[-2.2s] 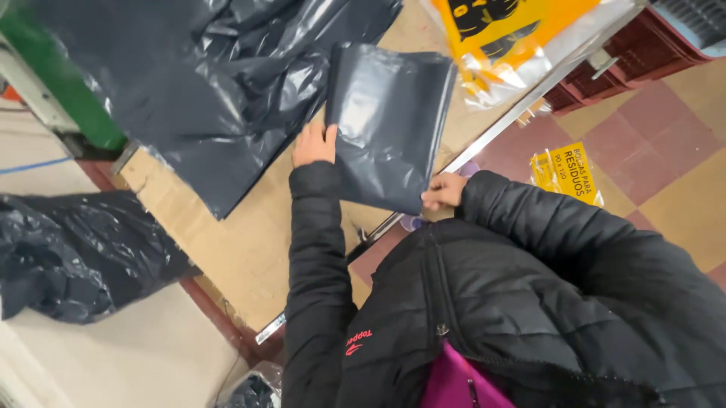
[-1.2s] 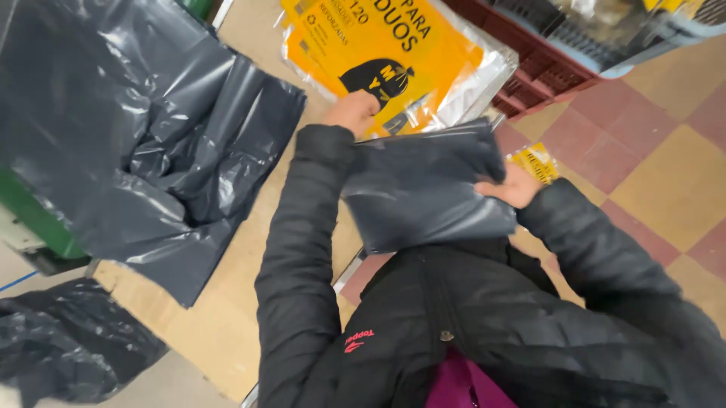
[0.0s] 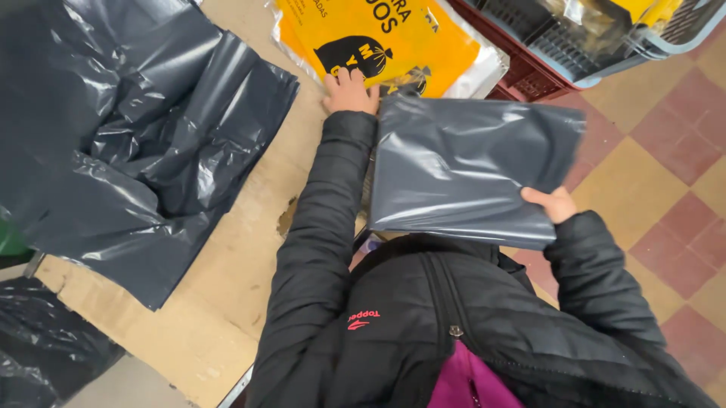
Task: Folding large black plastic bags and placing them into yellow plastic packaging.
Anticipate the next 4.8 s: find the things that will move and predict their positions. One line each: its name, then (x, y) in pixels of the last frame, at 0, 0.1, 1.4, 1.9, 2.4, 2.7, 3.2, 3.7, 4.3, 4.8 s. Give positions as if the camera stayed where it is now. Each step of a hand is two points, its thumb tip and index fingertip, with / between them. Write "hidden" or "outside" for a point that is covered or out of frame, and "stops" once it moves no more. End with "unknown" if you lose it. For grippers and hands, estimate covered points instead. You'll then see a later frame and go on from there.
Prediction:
black plastic bag bundle: (467, 170) (455, 166) (387, 160) (390, 172) (430, 157) (414, 77) hidden hidden hidden hidden
yellow printed plastic package: (352, 34) (353, 34) (350, 51) (357, 89) (420, 107) (472, 60) outside hidden hidden hidden
black plastic bag bundle: (147, 147) (147, 147) (147, 147) (147, 147) (147, 147) (147, 147) (147, 147) (147, 147) (197, 208) (216, 230)
left hand: (375, 88)/(356, 79) (370, 93)/(356, 84) (316, 151)/(316, 151) (339, 194)/(335, 195) (373, 180)/(385, 188) (423, 202)/(422, 202) (271, 227)/(279, 228) (217, 256)/(221, 257) (175, 288)/(156, 301) (259, 297)/(293, 268)
right hand: (528, 192)/(530, 197) (512, 184)/(507, 175) (428, 96)/(431, 98) (437, 127)/(438, 132) (441, 173)/(455, 102) (536, 84)/(536, 64) outside (258, 75)/(249, 43) (275, 120)/(266, 114) (283, 205)/(277, 202)

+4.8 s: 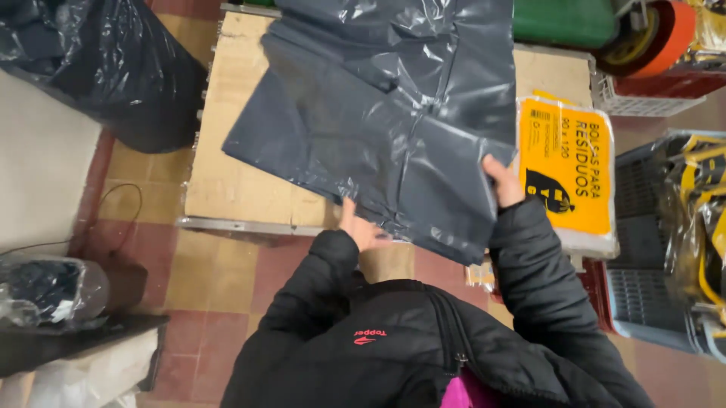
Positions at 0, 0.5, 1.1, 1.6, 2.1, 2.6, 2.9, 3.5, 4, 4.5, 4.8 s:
black plastic bag bundle: (386, 130) (355, 208) (396, 133) (385, 112) (382, 118) (379, 114) (374, 110) (383, 139) (382, 143) (393, 130) (393, 137)
left hand: (349, 195)/(381, 209) (237, 270)/(251, 229) (311, 32)/(295, 43) (257, 172)/(240, 175) (308, 141)/(292, 125) (335, 54)/(321, 35) (367, 43)/(366, 44) (241, 61)/(245, 74) (305, 75)/(312, 62) (281, 65)/(278, 58) (319, 159)/(313, 142)
right hand: (488, 160)/(471, 157) (525, 265)/(517, 263) (561, 135)/(552, 134) (499, 204)/(511, 211) (464, 178)/(476, 160) (477, 60)/(499, 54) (480, 41)/(489, 37) (508, 102)/(496, 98) (466, 94)/(469, 75) unknown

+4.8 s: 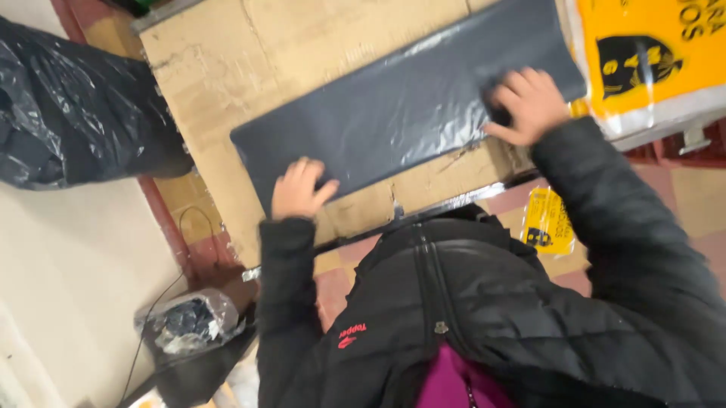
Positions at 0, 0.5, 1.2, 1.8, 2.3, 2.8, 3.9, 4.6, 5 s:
black plastic bag bundle: (408, 113) (410, 109) (447, 137) (497, 121) (525, 143) (600, 192) outside (715, 120) (678, 118)
yellow printed plastic package: (652, 51) (652, 51) (652, 51) (652, 51) (652, 51) (652, 51) outside outside outside
left hand: (338, 186)/(322, 171) (334, 183)/(304, 142) (387, 156)/(395, 148) (451, 114)/(432, 101) (468, 132)/(453, 117) (658, 109)/(648, 108) (635, 40)/(627, 40) (595, 19)/(591, 19) (604, 23)/(606, 5)
right hand: (485, 129)/(492, 103) (463, 97)/(481, 56) (455, 198)/(449, 205) (497, 186)/(493, 194) (594, 128)/(652, 70) (638, 200)/(635, 182) outside outside outside

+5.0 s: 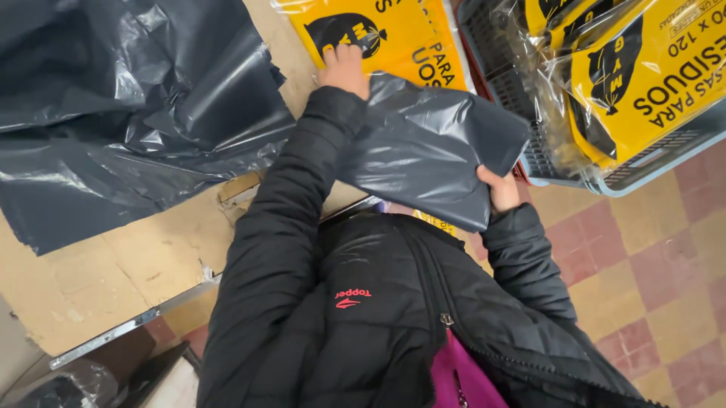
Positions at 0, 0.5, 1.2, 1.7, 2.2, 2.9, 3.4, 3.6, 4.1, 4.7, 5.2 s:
black plastic bag bundle: (431, 153) (381, 127) (355, 136) (351, 185) (380, 140) hidden hidden hidden hidden hidden hidden
yellow printed plastic package: (352, 28) (346, 11) outside (346, 107) (416, 139) (629, 79) (571, 110) (571, 110) (571, 110) (571, 110) hidden
black plastic bag bundle: (136, 119) (136, 119) (136, 119) (136, 119) (136, 119) (136, 119) (136, 119) (69, 138) outside (125, 335) outside
left hand: (361, 75)/(357, 60) (308, 79)/(306, 75) (295, 108)/(287, 111) (311, 207)/(302, 209) (461, 227)/(447, 226) (331, 194)/(330, 192) (208, 214)/(209, 213) (174, 223)/(178, 223) (281, 228)/(287, 224) (69, 318)/(91, 299) outside
right hand: (481, 169)/(480, 149) (427, 192)/(420, 198) (401, 61)/(401, 70) (414, 172)/(414, 171) (447, 171)/(450, 135) (594, 107)/(592, 87) (377, 85)/(378, 55) (266, 34)/(277, 14) (192, 153)/(224, 148) (336, 188)/(329, 181) (374, 295)/(372, 273)

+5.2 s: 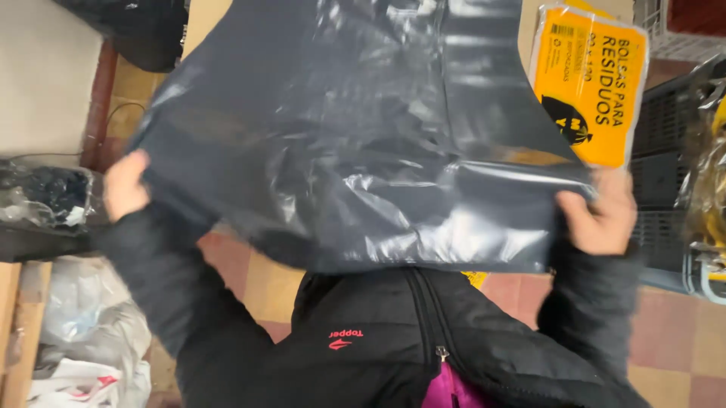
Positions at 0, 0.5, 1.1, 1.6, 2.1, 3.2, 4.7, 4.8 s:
black plastic bag bundle: (363, 147) (330, 50) (347, 24) outside (366, 3) (361, 6) (390, 112) (395, 120)
left hand: (146, 150)/(156, 149) outside (214, 71)/(202, 81) outside outside outside (343, 99)/(341, 104) (363, 81)/(358, 96)
right hand: (563, 191)/(570, 174) (602, 32)/(574, 33) (478, 126)/(491, 137) (443, 47)/(454, 24) outside outside (336, 144)/(335, 136) (352, 149)/(350, 147)

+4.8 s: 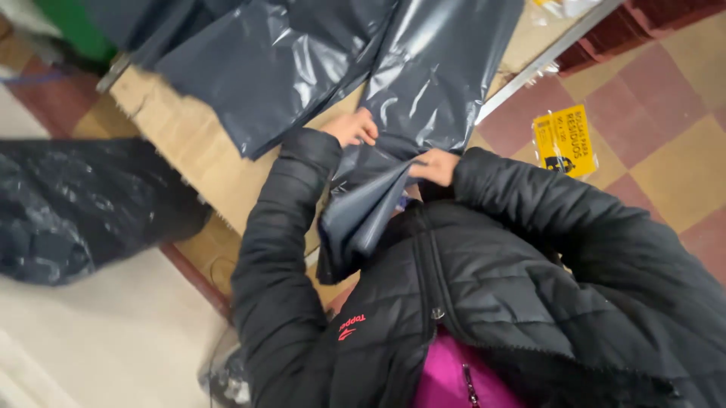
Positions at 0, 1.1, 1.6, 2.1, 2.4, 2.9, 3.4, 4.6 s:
black plastic bag bundle: (414, 113) (510, 31) (434, 70) (533, 2) outside outside (639, 20) (521, 11)
left hand: (369, 123)/(374, 134) outside outside outside outside outside outside outside
right hand: (409, 173)/(403, 170) (532, 10)/outside (497, 85)/(490, 76) outside outside outside outside/(709, 24) outside

